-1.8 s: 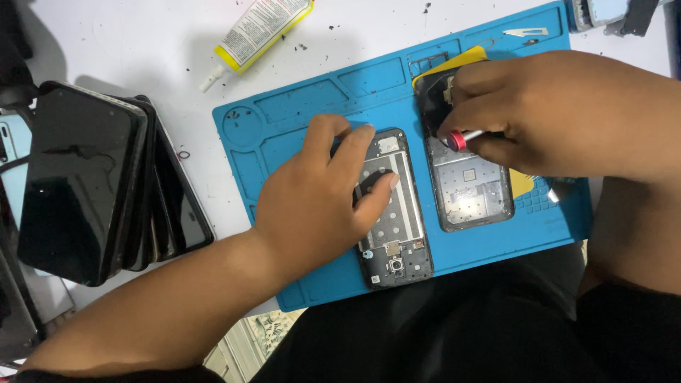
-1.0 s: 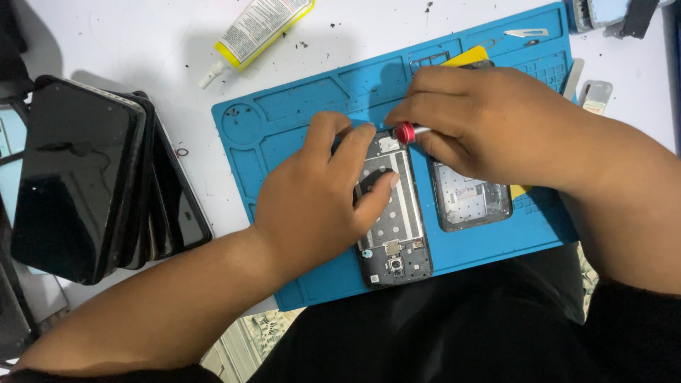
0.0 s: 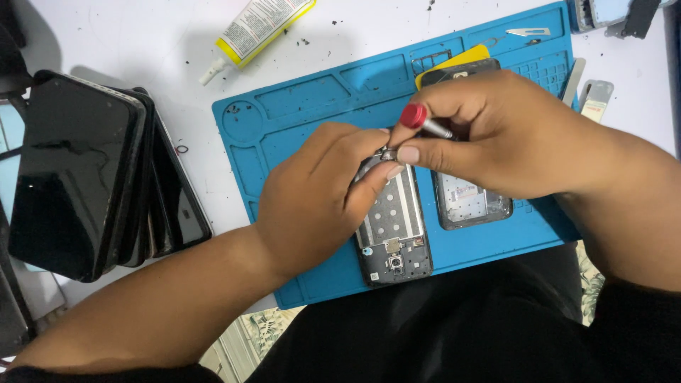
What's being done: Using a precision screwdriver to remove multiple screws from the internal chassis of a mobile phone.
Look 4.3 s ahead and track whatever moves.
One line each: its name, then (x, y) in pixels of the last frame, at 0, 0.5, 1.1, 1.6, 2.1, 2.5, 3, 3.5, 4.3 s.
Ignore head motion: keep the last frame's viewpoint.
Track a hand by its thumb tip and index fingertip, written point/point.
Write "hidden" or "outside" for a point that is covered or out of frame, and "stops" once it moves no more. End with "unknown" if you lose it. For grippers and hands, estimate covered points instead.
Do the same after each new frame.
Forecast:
precision screwdriver with red cap: (431, 126) (452, 83) (451, 119) (452, 122) (444, 141) hidden hidden hidden (447, 148)
small silver metal bracket: (388, 154) (381, 148) (373, 142) (373, 140) (366, 127) (366, 125) (367, 127) stops
left hand: (396, 165)/(385, 139) (380, 159)/(379, 141) (364, 148)/(366, 136) (365, 151)/(370, 132) (359, 140)/(360, 125) (361, 139)/(361, 123) (361, 141)/(364, 122) stops
right hand: (399, 155)/(401, 156) (425, 99)/(407, 118) (420, 147)/(406, 77) (427, 145)/(432, 78) (417, 165)/(417, 109) (428, 140)/(404, 156) (447, 147)/(398, 159) (437, 169)/(408, 166) (440, 159)/(415, 173)

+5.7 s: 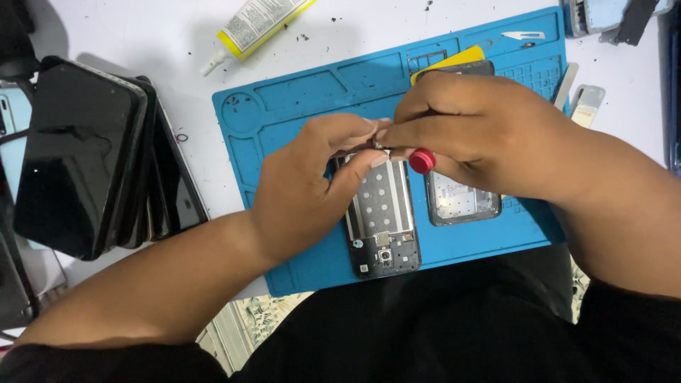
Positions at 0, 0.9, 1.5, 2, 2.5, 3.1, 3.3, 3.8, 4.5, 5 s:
precision screwdriver with red cap: (428, 161) (415, 148) (420, 141) (419, 143) (418, 138) (418, 137) (419, 143) (410, 132) (439, 142) (455, 157)
left hand: (375, 159)/(364, 125) (333, 307)/(324, 325) (344, 311)/(340, 298) (339, 326)/(338, 310) (332, 347)/(323, 335) outside (419, 300)/(382, 286) (394, 268)/(359, 264) (356, 156)/(348, 149) (368, 164)/(379, 135)
right hand: (407, 150)/(387, 139) (429, 128)/(424, 138) (419, 124)/(415, 132) (429, 128)/(396, 133) (422, 130)/(399, 130) (417, 138)/(399, 130) (426, 143)/(400, 133) (421, 140)/(399, 120) (416, 143)/(424, 141) (388, 156)/(386, 145)

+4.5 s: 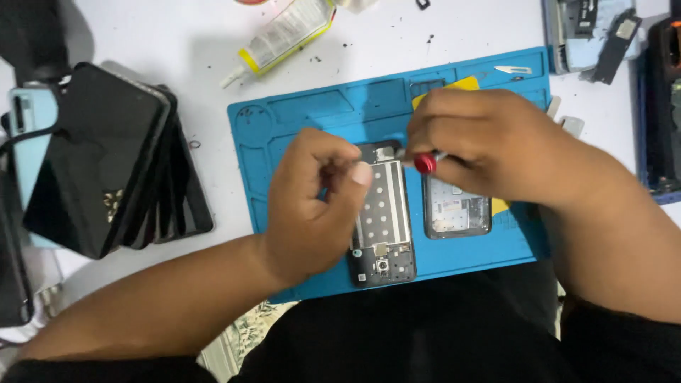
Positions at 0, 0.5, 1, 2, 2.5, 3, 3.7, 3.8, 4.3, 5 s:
precision screwdriver with red cap: (434, 160) (448, 173) (463, 137) (444, 139) (440, 145) (440, 180) (435, 181) (439, 178) (436, 180) (432, 182)
small silver metal bracket: hidden (375, 163) (360, 155) (333, 128) (337, 130) stops
left hand: (361, 168)/(353, 161) (370, 176)/(381, 150) (355, 162)/(365, 145) (328, 138)/(334, 121) (330, 139)/(336, 122) (333, 140)/(339, 123) stops
right hand: (413, 160)/(421, 159) (388, 170)/(387, 160) (431, 158)/(433, 96) (429, 165)/(435, 100) (423, 165)/(422, 119) (418, 214)/(425, 186) (426, 235)/(429, 169) (429, 227)/(433, 178) (434, 180)/(401, 169) (421, 226)/(419, 172)

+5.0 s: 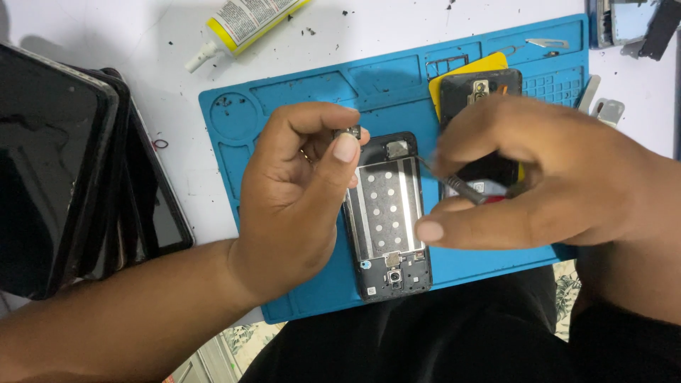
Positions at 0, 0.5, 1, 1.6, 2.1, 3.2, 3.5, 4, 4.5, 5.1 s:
precision screwdriver with red cap: (460, 186) (463, 183) (465, 170) (446, 132) (412, 167) (423, 162) (422, 157) (429, 157) (421, 181) (460, 142)
right hand: (448, 241)/(443, 173) (448, 234)/(465, 168) (460, 201)/(442, 202) (461, 166)/(448, 41) (454, 159)/(390, 123) (428, 164)/(397, 117) (428, 163)/(392, 119) (425, 157)/(408, 141) (435, 146)/(409, 139) (442, 150)/(433, 138)

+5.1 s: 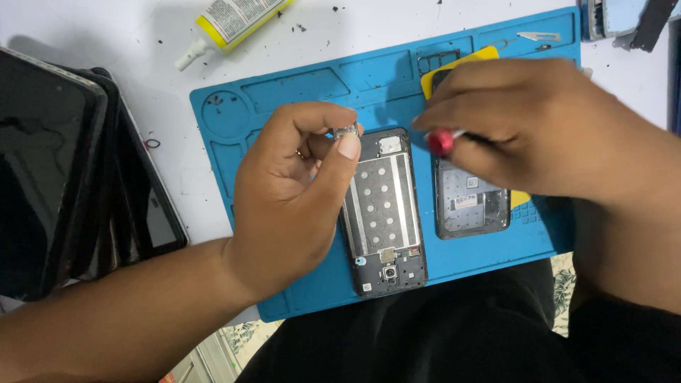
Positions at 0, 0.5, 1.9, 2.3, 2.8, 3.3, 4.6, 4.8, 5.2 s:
precision screwdriver with red cap: (452, 136) (609, 107) (452, 157) (449, 159) (450, 160) (456, 162) (469, 158) (463, 160) (445, 160)
right hand: (434, 145)/(425, 132) (547, 128)/(490, 92) (458, 166)/(418, 173) (453, 172)/(419, 177) (449, 177)/(418, 179) (464, 182)/(423, 184) (451, 180)/(416, 184) (441, 185)/(429, 183) (450, 162)/(422, 179)

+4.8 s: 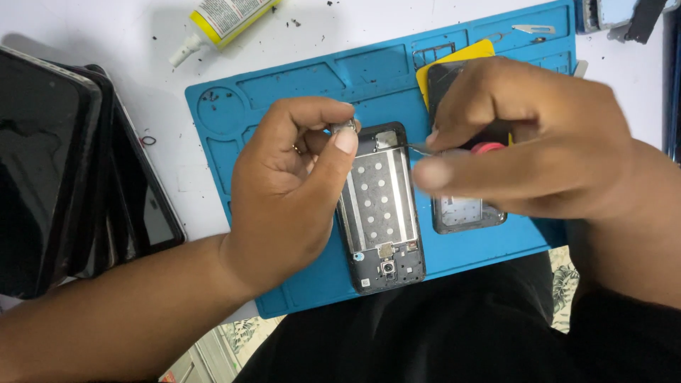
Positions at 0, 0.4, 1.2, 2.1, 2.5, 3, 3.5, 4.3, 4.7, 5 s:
precision screwdriver with red cap: (458, 152) (439, 151) (440, 161) (503, 94) (400, 117) (418, 148) (423, 149) (430, 141) (425, 156) (417, 145)
small silver metal bracket: (346, 126) (346, 126) (346, 125) (345, 126) (341, 122) (340, 120) (343, 122) (384, 156) (399, 148) (391, 142)
left hand: (346, 134)/(349, 115) (346, 133)/(347, 115) (347, 132)/(348, 116) (346, 132)/(350, 116) (343, 128)/(343, 110) (342, 130)/(345, 111) (344, 131)/(344, 113) (388, 179)/(372, 134) (363, 150)/(356, 112) (359, 150)/(359, 113)
right hand: (437, 178)/(424, 175) (445, 154)/(417, 170) (426, 178)/(408, 192) (484, 124)/(489, 85) (409, 150)/(384, 89) (418, 138)/(393, 127) (411, 148)/(401, 127) (406, 147)/(398, 145) (430, 140)/(416, 150) (432, 128)/(395, 132)

